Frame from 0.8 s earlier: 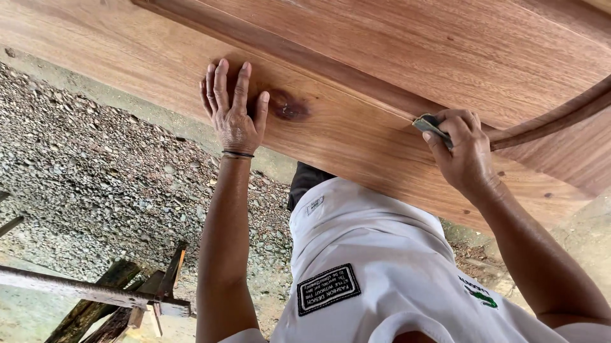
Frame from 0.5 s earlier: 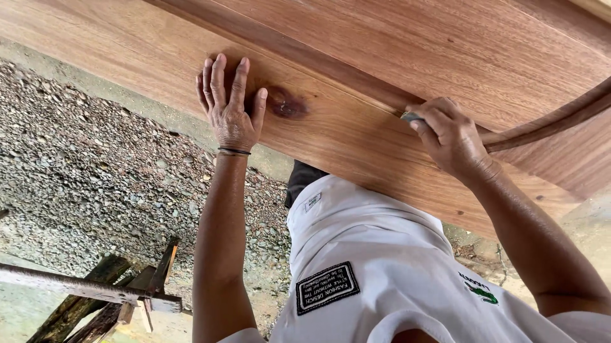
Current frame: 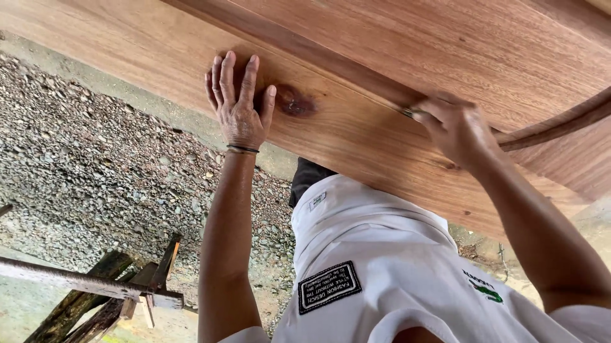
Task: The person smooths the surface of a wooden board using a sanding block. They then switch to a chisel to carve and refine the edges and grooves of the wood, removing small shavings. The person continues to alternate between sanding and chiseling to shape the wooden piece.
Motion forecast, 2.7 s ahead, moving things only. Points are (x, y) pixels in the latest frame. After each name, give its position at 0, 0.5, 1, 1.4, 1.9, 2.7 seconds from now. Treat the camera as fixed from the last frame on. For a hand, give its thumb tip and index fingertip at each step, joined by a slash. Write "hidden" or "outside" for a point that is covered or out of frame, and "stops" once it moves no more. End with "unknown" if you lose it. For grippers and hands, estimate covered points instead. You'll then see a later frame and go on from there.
folded dark sandpaper: (411, 113) (422, 120) (418, 118) (280, 49) (191, 6) outside
left hand: (273, 86)/(255, 58) (269, 88)/(250, 63) (266, 89)/(247, 63) (245, 86)/(218, 56) (67, 19)/(64, 20) (67, 14)/(57, 10)
right hand: (416, 113)/(414, 107) (429, 122)/(426, 118) (420, 119)/(423, 116) (277, 51)/(273, 44) (191, 8)/(188, 5) outside

